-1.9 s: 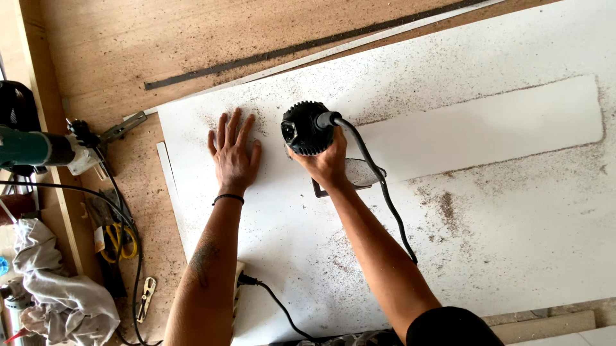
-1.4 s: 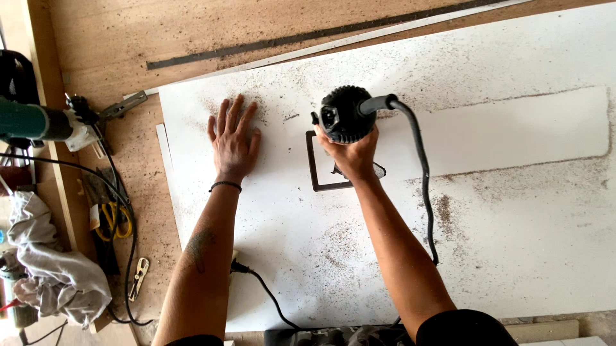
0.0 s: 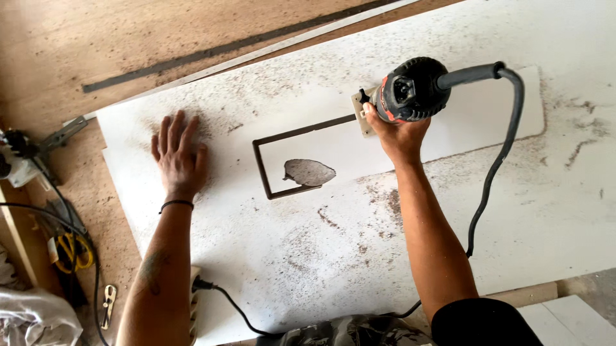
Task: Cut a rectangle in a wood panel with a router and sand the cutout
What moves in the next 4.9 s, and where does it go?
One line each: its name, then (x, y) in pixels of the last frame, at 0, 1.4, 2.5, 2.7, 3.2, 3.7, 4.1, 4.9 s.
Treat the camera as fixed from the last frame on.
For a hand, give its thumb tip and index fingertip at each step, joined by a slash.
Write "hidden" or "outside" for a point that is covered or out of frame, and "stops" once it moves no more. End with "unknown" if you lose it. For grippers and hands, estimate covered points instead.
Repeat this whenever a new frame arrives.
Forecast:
corded trim router: (402, 96) (516, 62) (608, 42) (602, 47) (605, 69) (609, 106) (613, 123) (594, 49)
left hand: (205, 146)/(197, 119) (205, 142)/(193, 115) (201, 144)/(192, 117) (203, 145)/(193, 118) (203, 148)/(194, 122) (205, 143)/(196, 120) (206, 146)/(193, 121) (271, 206)/(242, 201)
right hand: (360, 106)/(401, 80) (474, 72)/(507, 46) (551, 49)/(587, 30) (548, 50)/(584, 31) (550, 72)/(587, 56) (557, 111)/(605, 92) (558, 125)/(596, 110) (547, 69)/(593, 42)

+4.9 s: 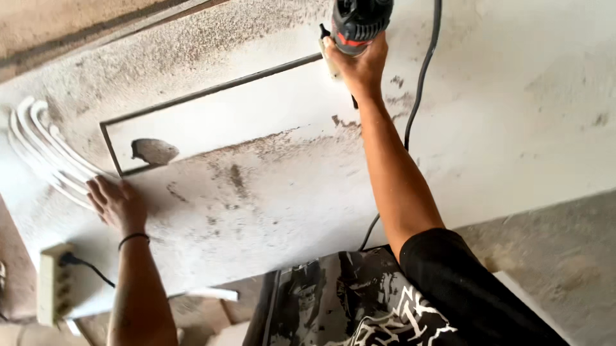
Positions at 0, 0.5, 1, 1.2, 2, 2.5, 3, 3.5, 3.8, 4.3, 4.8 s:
corded trim router: (354, 24) (350, 30) (366, 74) (368, 84) (371, 89) (330, 98) (263, 112) (205, 131) (181, 138) (114, 162) (136, 136)
left hand: (119, 181)/(96, 178) (215, 197)/(184, 202) (226, 213)/(200, 216) (227, 219)/(202, 223) (220, 242)/(202, 263) (216, 222)/(190, 243) (180, 213)/(150, 222) (143, 199)/(111, 206) (121, 196)/(89, 198) (116, 202)/(84, 193) (102, 203)/(76, 193)
right hand: (324, 44)/(350, 18) (324, 47)/(332, 30) (346, 103)/(348, 69) (349, 114)/(344, 83) (355, 116)/(345, 83) (318, 126)/(305, 104) (263, 145)/(246, 119) (210, 162)/(196, 141) (186, 170)/(171, 152) (122, 185)/(107, 162) (144, 160)/(120, 114)

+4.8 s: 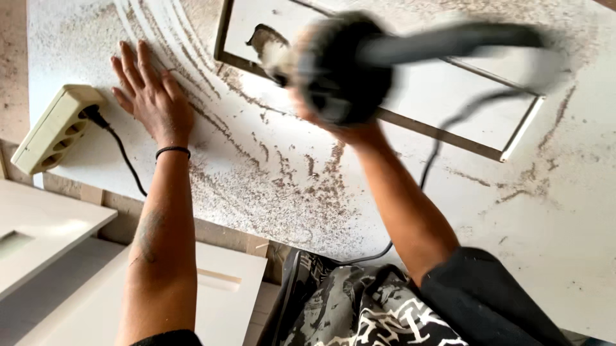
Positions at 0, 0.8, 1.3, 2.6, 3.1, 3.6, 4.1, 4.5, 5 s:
corded trim router: (332, 67) outside outside outside outside outside (602, 217) (558, 297) (476, 333)
left hand: (163, 73)/(138, 40) (458, 154)/(465, 142) (433, 143)/(440, 135) (483, 165)/(476, 146) (507, 165)/(508, 149) (370, 113)/(373, 112) (353, 108)/(344, 113) (306, 183)/(298, 191) (293, 175)/(291, 178)
right hand: (315, 99)/(341, 28) outside outside outside outside (614, 150)/outside (569, 229)/(584, 179) (564, 319)/(551, 253) (448, 341)/(468, 294)

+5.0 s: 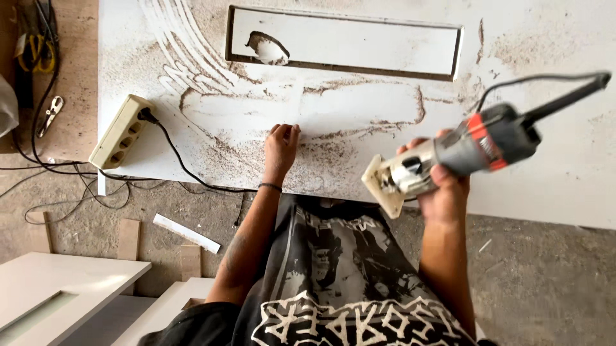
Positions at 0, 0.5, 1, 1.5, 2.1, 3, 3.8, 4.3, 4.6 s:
corded trim router: (454, 156) (449, 185) (360, 143) (336, 130) (330, 43) (305, 70) (225, 148) (203, 172) (200, 172)
white rectangular laminate offcut: (345, 41) (346, 45) (309, 23) outside outside stops
left hand: (297, 126)/(296, 133) (252, 54)/(237, 45) (199, 4)/(209, 13) (145, 33)/(142, 52) (226, 34)/(218, 21) (307, 98)/(289, 51) (140, 196)/(151, 188) (158, 129)/(248, 159) (175, 146)/(251, 143)
right hand: (435, 168)/(441, 135) (420, 197)/(441, 169) (340, 159)/(366, 135) (320, 149)/(346, 128) (302, 89)/(329, 54) (277, 106)/(301, 81) (197, 148)/(235, 122) (187, 164)/(221, 143) (215, 182)/(218, 162)

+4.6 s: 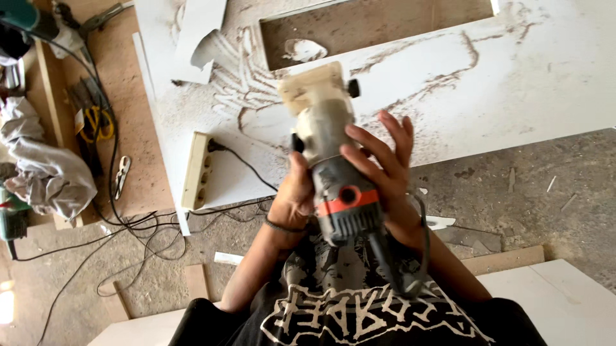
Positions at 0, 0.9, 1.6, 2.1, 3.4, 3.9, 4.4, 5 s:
corded trim router: (332, 159) (388, 159) (364, 132) (319, 142) (315, 135) stops
small green bottle with red nozzle: (10, 202) (10, 202) (10, 202) (10, 202) hidden outside (160, 184) (165, 197)
left hand: (296, 145)/(351, 127) (396, 187)/(394, 142) (361, 168)/(345, 133) (312, 172)/(298, 141) (42, 202)/(35, 208) (29, 206)/(6, 213) (137, 193)/(139, 184) (148, 177)/(193, 162)
right hand: (338, 169)/(342, 146) (415, 162)/(373, 148) (370, 125)/(367, 136) (327, 138)/(325, 156) (139, 215)/(143, 215) (122, 198)/(127, 189) (185, 162)/(177, 178) (189, 166)/(177, 187)

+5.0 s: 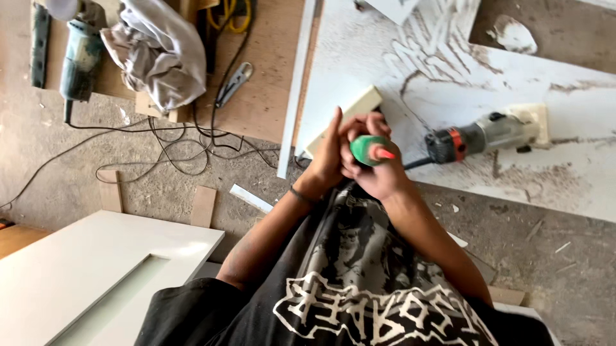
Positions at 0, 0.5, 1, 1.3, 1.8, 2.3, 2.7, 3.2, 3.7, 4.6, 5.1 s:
corded trim router: (484, 135) (484, 135) (484, 135) (484, 135) (484, 135) (484, 135) (484, 135) (484, 135) (484, 135) (491, 128) (519, 175)
small green bottle with red nozzle: (369, 151) (518, 167) (442, 146) (302, 146) (183, 120) (182, 110) (251, 98) (502, 179) outside (603, 151) outside
water bottle with blue cap: hidden hidden hidden hidden outside outside (175, 95) (474, 160) (547, 62) (522, 65) (522, 65)
left hand: (336, 113)/(379, 114) (342, 147)/(404, 118) (272, 162)/(299, 164) (164, 107)/(181, 113) outside outside (184, 103)/(198, 70) (478, 173)/(483, 140) (560, 68)/(548, 37) (479, 160)/(462, 123) (518, 209)/(503, 178)
right hand: (376, 118)/(354, 136) (485, 124)/(460, 140) (439, 113)/(415, 127) (327, 119)/(307, 129) (231, 103)/(216, 119) (213, 133)/(211, 108) (272, 115)/(265, 98) (484, 194)/(483, 168) outside/(611, 176) (578, 150)/(611, 144) outside

